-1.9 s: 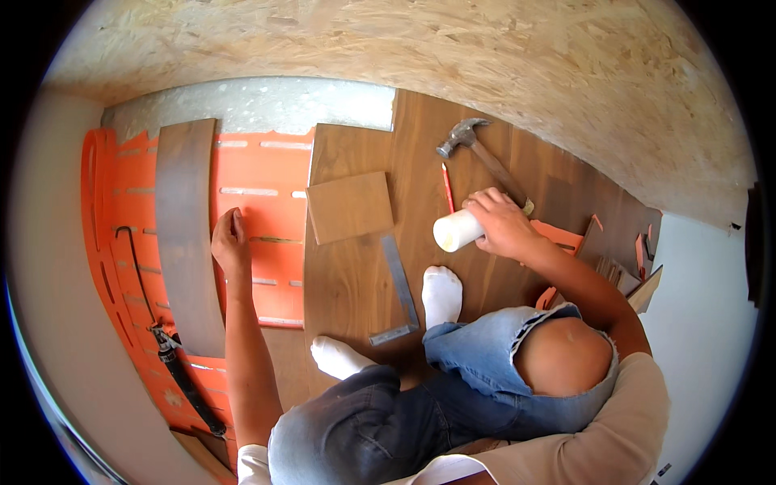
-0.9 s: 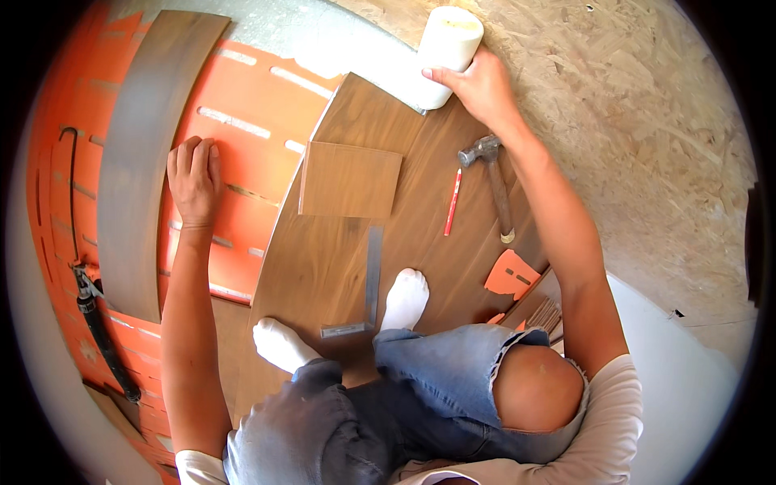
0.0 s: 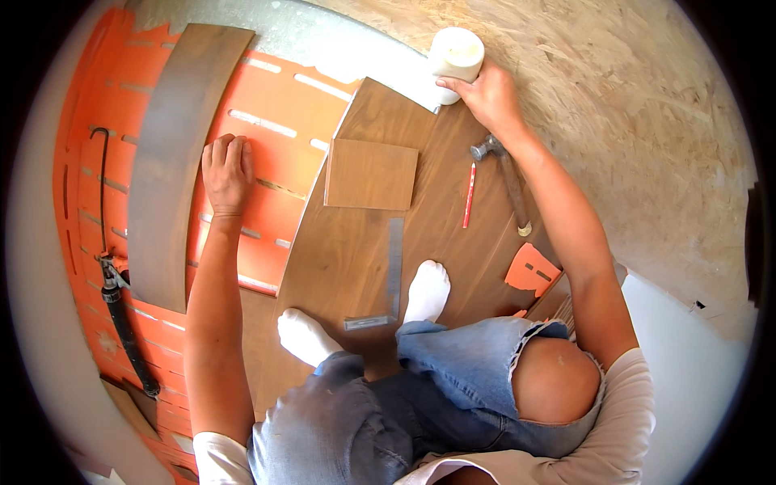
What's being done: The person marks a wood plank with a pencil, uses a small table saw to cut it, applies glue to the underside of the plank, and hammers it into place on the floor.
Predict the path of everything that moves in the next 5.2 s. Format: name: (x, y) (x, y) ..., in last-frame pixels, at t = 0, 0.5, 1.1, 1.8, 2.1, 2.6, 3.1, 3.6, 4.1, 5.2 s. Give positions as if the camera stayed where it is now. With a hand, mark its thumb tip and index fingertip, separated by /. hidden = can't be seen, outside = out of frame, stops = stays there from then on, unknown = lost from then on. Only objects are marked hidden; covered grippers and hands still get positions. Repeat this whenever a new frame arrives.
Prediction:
white glue bottle: (455, 61) (523, 155) (531, 219) (532, 220) (532, 220) (532, 220) (522, 193) (529, 153) (518, 140) (485, 104)
short wood plank piece: (371, 175) (371, 175) (380, 174) (386, 146) (368, 113) (355, 121) (306, 94) (219, 123) (264, 143) (323, 135)
left hand: (243, 145)/(242, 138) (298, 169)/(293, 152) (340, 207)/(368, 145) (325, 176)/(375, 102) (316, 135)/(296, 88) (297, 124)/(299, 125) (260, 133)/(264, 116) (204, 155)/(212, 144) (250, 153)/(260, 151) (293, 146)/(314, 145)
right hand: (439, 80)/(456, 57) (548, 154)/(526, 146) (522, 212)/(498, 215) (398, 173)/(394, 179) (388, 149)/(381, 158) (418, 181)/(408, 173) (488, 208)/(509, 195) (550, 173)/(565, 110) (509, 154)/(519, 97) (491, 94)/(498, 62)

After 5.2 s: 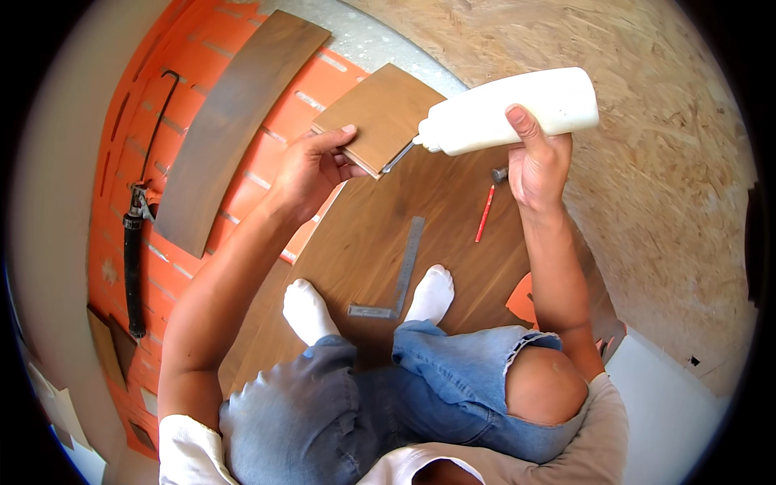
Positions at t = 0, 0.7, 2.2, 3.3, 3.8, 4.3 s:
white glue bottle: (509, 112) (506, 179) hidden (533, 216) stops
short wood plank piece: (378, 119) (357, 85) (409, 63) (437, 85) (442, 90) (448, 94)
left hand: (349, 124)/(366, 131) (320, 89)/(330, 91) (380, 47)/(371, 36) (404, 75)/(400, 60) (408, 78)/(405, 63) (415, 83)/(416, 68)
right hand: (515, 108)/(524, 86) (501, 202)/(528, 167) (426, 85)/(433, 104) (459, 120)/(463, 129) (487, 150)/(489, 131) (485, 149)/(488, 131)

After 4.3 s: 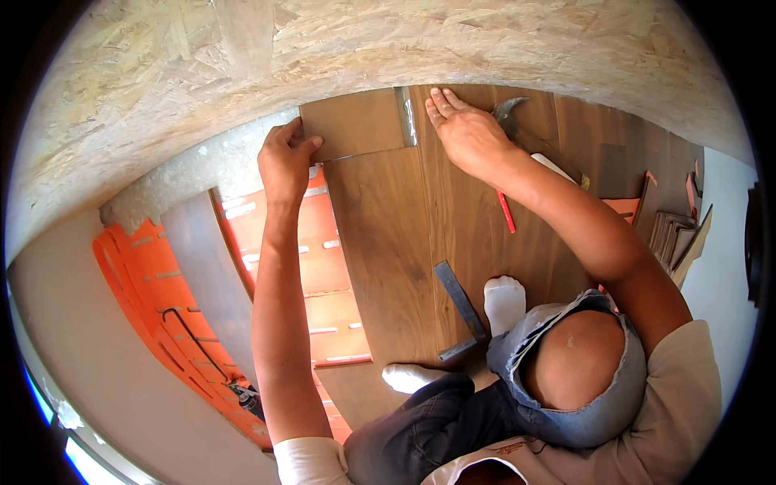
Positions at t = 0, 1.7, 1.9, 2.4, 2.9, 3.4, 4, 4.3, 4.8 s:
claw hammer: (513, 121) (520, 131) (366, 232) (257, 210) (270, 189) (262, 184) (278, 211) (275, 239) (285, 236)
left hand: (316, 139)/(303, 121) (392, 250)/(385, 229) (399, 269)/(376, 214) (267, 203)/(260, 200) (282, 182)/(273, 171) (278, 174)/(268, 167) (287, 202)/(278, 188) (282, 228)/(274, 217) (293, 228)/(287, 224)
right hand: (447, 125)/(434, 99) (508, 144)/(515, 121) (387, 246)/(380, 217) (439, 131)/(417, 107) (444, 132)/(421, 107) (444, 133)/(420, 107) (456, 130)/(420, 105) stops

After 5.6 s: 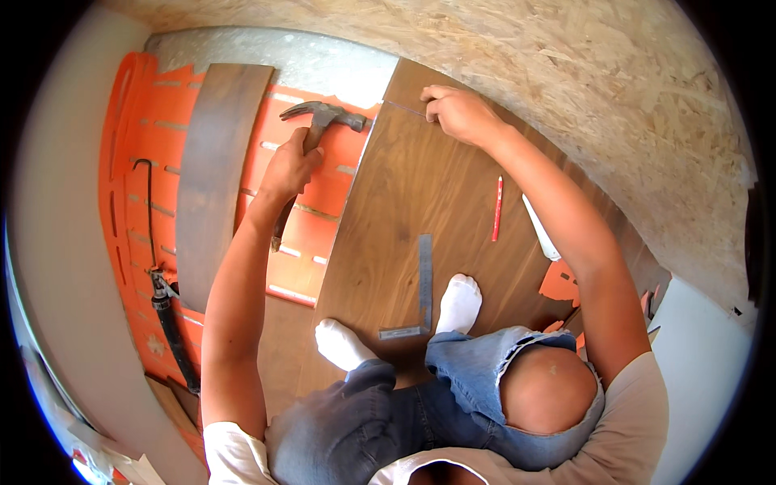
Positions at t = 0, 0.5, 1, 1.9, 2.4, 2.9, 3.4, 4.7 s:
claw hammer: (306, 155) (283, 169) (405, 195) (486, 202) (487, 202) (471, 215) (456, 221) (456, 221)
black caulking gun: (164, 306) (164, 306) (164, 306) (170, 292) (166, 310) (142, 343) (339, 281) (554, 165)
left hand: (320, 151)/(314, 143) (297, 157)/(293, 154) (411, 206)/(399, 163) (187, 328)/(168, 324) (178, 335)/(163, 332) (158, 371)/(142, 368) (282, 257)/(266, 245) (499, 151)/(521, 120)
right hand: (437, 115)/(416, 110) (349, 153)/(354, 133) (397, 150)/(395, 142) (468, 186)/(483, 168) (471, 187)/(486, 171) (456, 185)/(465, 165) (492, 360)/(442, 277) (667, 297)/(582, 269)

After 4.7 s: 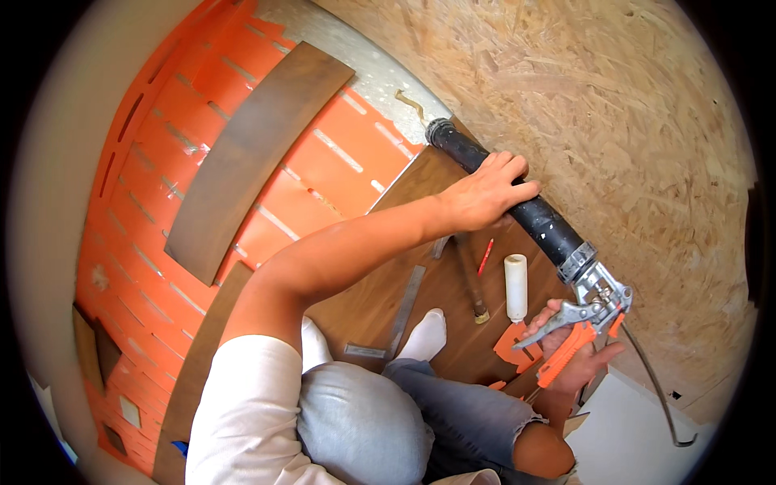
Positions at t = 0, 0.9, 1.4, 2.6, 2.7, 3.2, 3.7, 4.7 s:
white glue bottle: (517, 286) (517, 286) (517, 286) (517, 277) (528, 242) (426, 103) (433, 101) (512, 224)
black caulking gun: (548, 230) (163, 198) (130, 216) stops
long wood plank: (251, 152) (251, 152) (251, 152) (247, 169) (248, 171) (246, 171) (249, 177) (230, 195)
left hand: (507, 212)/(534, 192) (153, 229)/(141, 196) (130, 258)/(117, 237) (192, 262)/(192, 267) (191, 264)/(191, 269) (193, 262)/(190, 269) (188, 264)/(188, 271) (182, 272)/(181, 264)
right hand: (621, 332)/(555, 309) (417, 317)/(390, 275) (406, 316)/(408, 289) (513, 281)/(532, 265) (520, 249)/(539, 228) (426, 104)/(436, 88) (429, 105)/(441, 85) (511, 229)/(518, 200)

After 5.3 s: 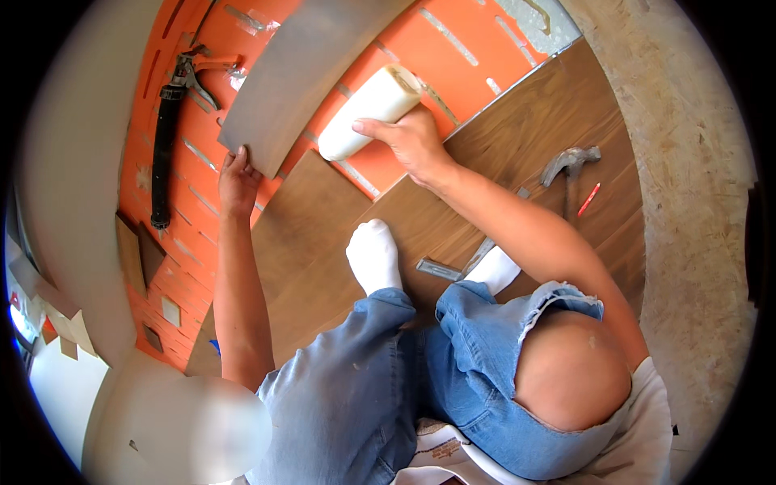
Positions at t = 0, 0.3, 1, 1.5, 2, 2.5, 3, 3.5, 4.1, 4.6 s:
white glue bottle: (369, 113) (370, 115) (554, 130) (636, 188) stops
long wood plank: (309, 61) (303, 69) (330, 33) (334, 25) (351, 38) (400, 59) (443, 69) (442, 67) (441, 83) (443, 87)
left hand: (241, 146)/(246, 138) (240, 147)/(246, 139) (237, 151)/(240, 153) (234, 148)/(239, 142) (252, 174)/(246, 158) (294, 211)/(284, 175) (323, 183)/(321, 163) (343, 168)/(333, 166) (329, 145)/(301, 123) (348, 146)/(318, 125)
right hand: (360, 124)/(364, 102) (358, 125)/(361, 106) (587, 121)/(558, 108) (627, 177)/(601, 167) (552, 133)/(538, 139) (429, 65)/(421, 78) (478, 87)/(475, 110) (497, 80)/(490, 98) (485, 47)/(497, 40) (468, 35)/(464, 0)

